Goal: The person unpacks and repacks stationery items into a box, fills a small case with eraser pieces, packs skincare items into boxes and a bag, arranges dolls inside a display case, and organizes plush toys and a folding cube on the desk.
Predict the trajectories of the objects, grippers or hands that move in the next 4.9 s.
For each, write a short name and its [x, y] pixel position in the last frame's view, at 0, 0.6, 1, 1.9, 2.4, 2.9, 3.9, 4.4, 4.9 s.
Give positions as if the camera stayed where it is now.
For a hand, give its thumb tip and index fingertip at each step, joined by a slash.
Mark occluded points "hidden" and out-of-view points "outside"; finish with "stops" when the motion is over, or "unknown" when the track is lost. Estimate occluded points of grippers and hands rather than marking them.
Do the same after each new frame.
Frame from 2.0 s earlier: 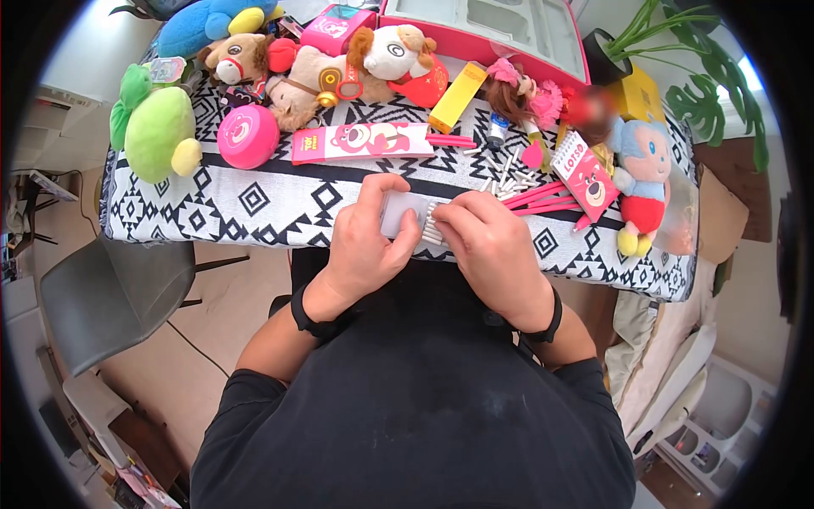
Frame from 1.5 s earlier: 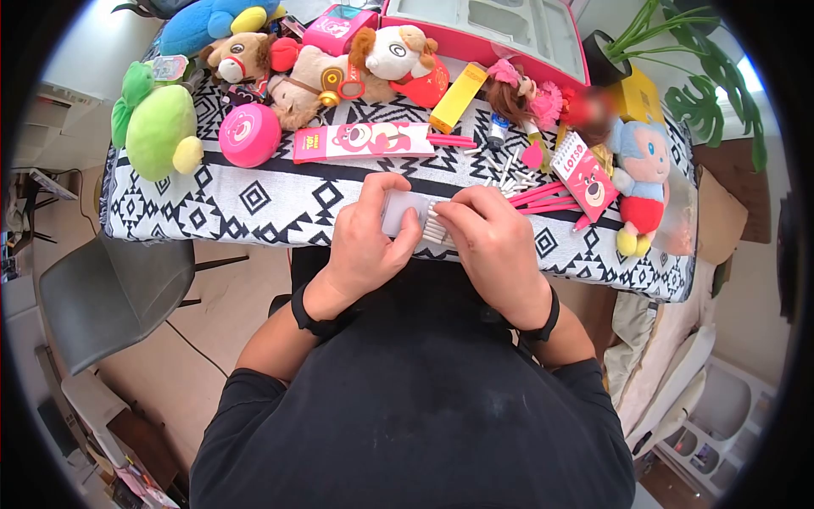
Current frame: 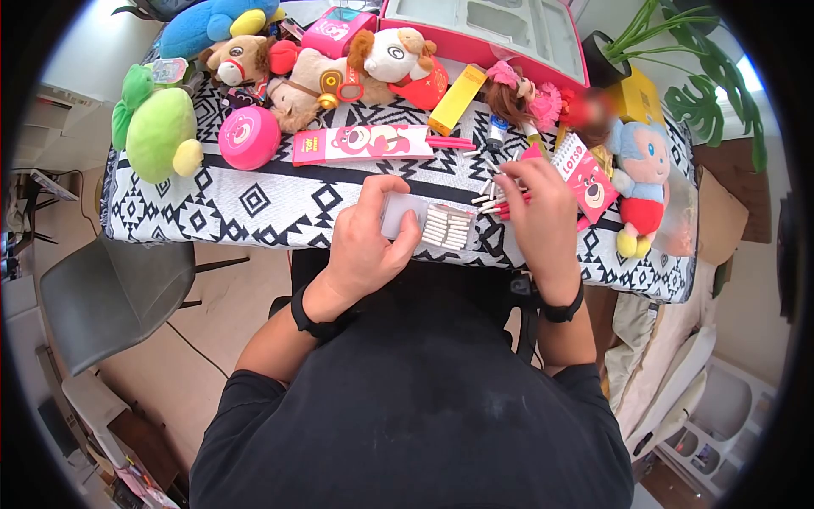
small white eraser stick: hidden [516, 180] [509, 179] [439, 211] [455, 234] [442, 243] [435, 240] stops
right hand: [498, 182]/[504, 174] [502, 175]/[511, 174] [496, 168]/[504, 167] [444, 219]/[453, 211] [463, 238]/[469, 228] [457, 249]/[464, 241] [461, 252]/[455, 243] [460, 253]/[453, 243] [457, 255]/[446, 243]

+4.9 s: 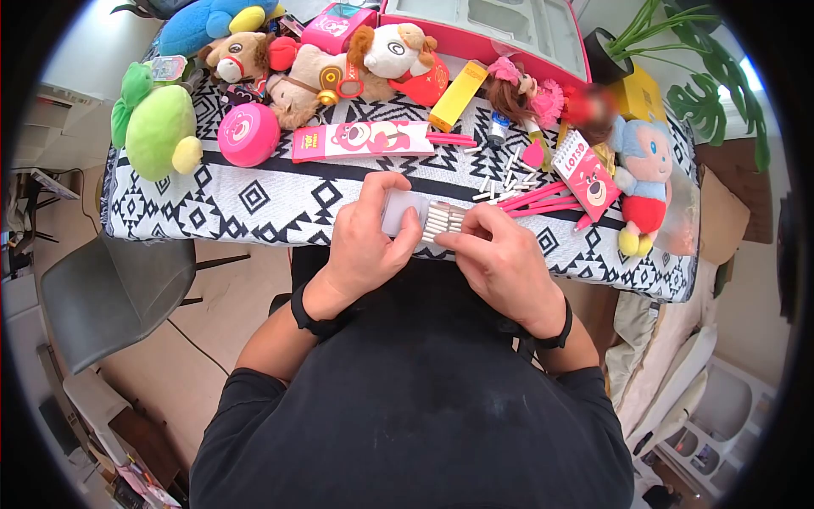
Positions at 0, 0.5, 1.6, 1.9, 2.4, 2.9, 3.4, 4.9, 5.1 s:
small white eraser stick: [481, 197] [481, 197] [481, 197] [480, 196] [482, 198] [468, 231] [456, 233] hidden hidden
right hand: [458, 252]/[447, 240] [460, 252]/[450, 241] [495, 211]/[490, 198] [493, 196]/[490, 186] [490, 200]/[491, 193] [476, 235]/[480, 226] [464, 240]/[471, 233] [518, 187]/[519, 180] [516, 188]/[519, 180]

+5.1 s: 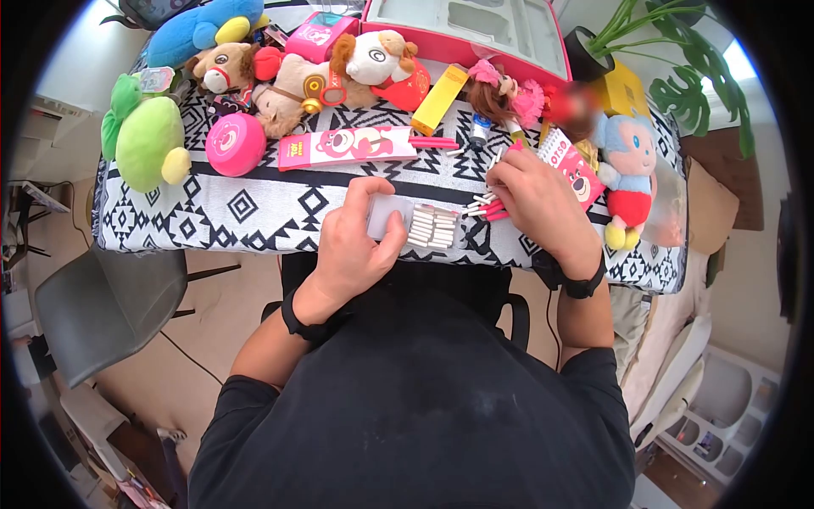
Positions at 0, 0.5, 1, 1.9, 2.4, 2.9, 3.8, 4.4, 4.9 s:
small white eraser stick: [493, 186] [499, 183] [444, 226] [440, 223] hidden hidden hidden hidden hidden
small white eraser stick: hidden hidden hidden hidden hidden [490, 194] [492, 196] [449, 226] [448, 215]
right hand: [500, 188]/[502, 180] [498, 182]/[499, 177] [453, 234]/[450, 223] [453, 229]/[452, 217] [494, 184]/[496, 175] [480, 198]/[485, 190] [497, 200]/[493, 189] [458, 233]/[455, 220] [453, 223]/[455, 210]

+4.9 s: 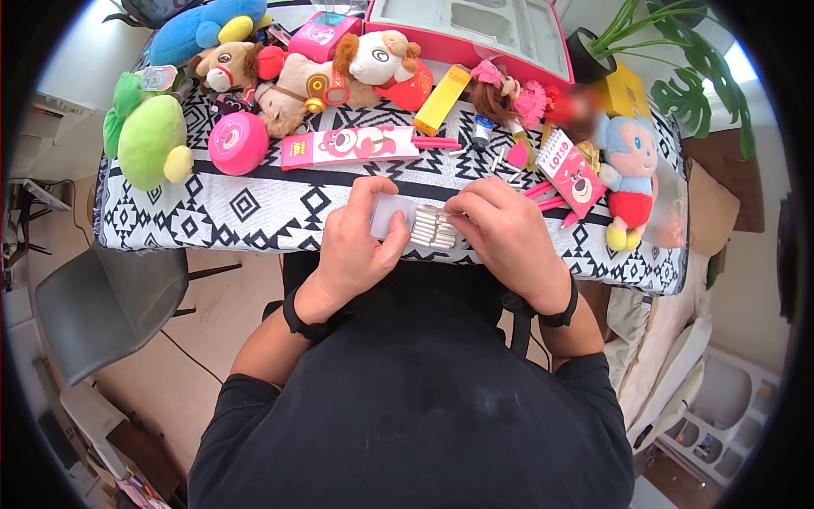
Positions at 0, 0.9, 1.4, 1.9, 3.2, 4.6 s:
small white eraser stick: [457, 151] [457, 151] [457, 151] [459, 155] [461, 221] [427, 214]
right hand: [455, 223]/[457, 210] [457, 226]/[462, 217] [475, 171]/[473, 160] [471, 161]/[468, 156] [471, 226]/[477, 217] [429, 222]/[437, 215]

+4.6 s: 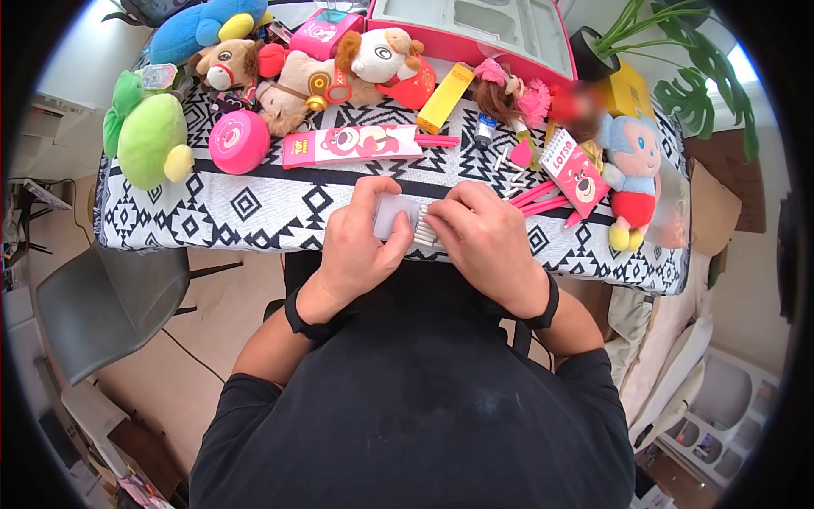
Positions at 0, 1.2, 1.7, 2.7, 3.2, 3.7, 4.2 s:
small white eraser stick: hidden hidden hidden [482, 203] [481, 202] [454, 222] [455, 217]
right hand: [432, 222]/[440, 214] [470, 233]/[479, 229] [452, 251]/[452, 242] [495, 205]/[497, 199] [487, 205]/[492, 200] [459, 224]/[465, 217] [467, 220]/[474, 212]

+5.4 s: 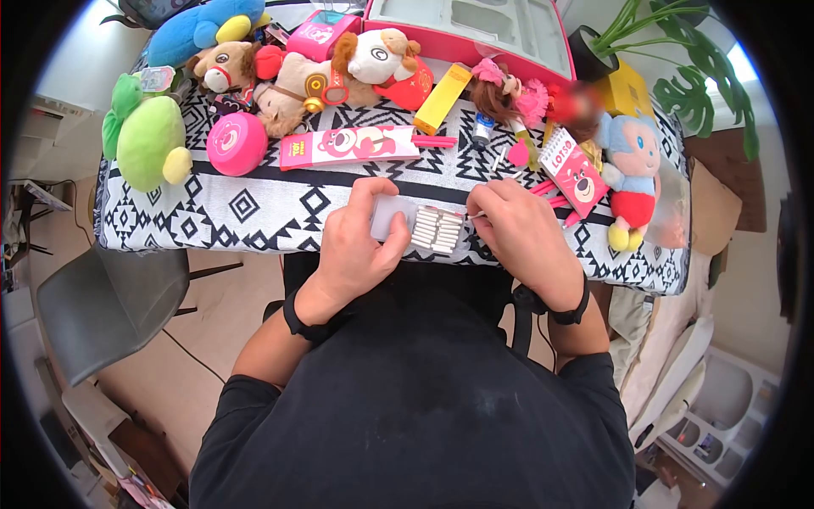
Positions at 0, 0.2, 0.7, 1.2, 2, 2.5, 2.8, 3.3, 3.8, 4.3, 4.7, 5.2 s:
small white eraser stick: [477, 215] [483, 207] [450, 236] [449, 237] [446, 232] hidden hidden hidden hidden hidden hidden hidden
small white eraser stick: hidden hidden hidden hidden hidden [497, 197] [494, 200] [495, 194] [450, 234] [451, 233] hidden hidden
right hand: [480, 219]/[481, 210] [481, 215]/[484, 206] [454, 240]/[456, 229] [455, 245]/[458, 235] [463, 240]/[455, 229] [512, 191]/[513, 185] [504, 202]/[506, 194] [498, 199]/[504, 193] [457, 238]/[460, 230] [456, 238]/[460, 229] [512, 187]/[514, 179] [520, 189]/[522, 177]

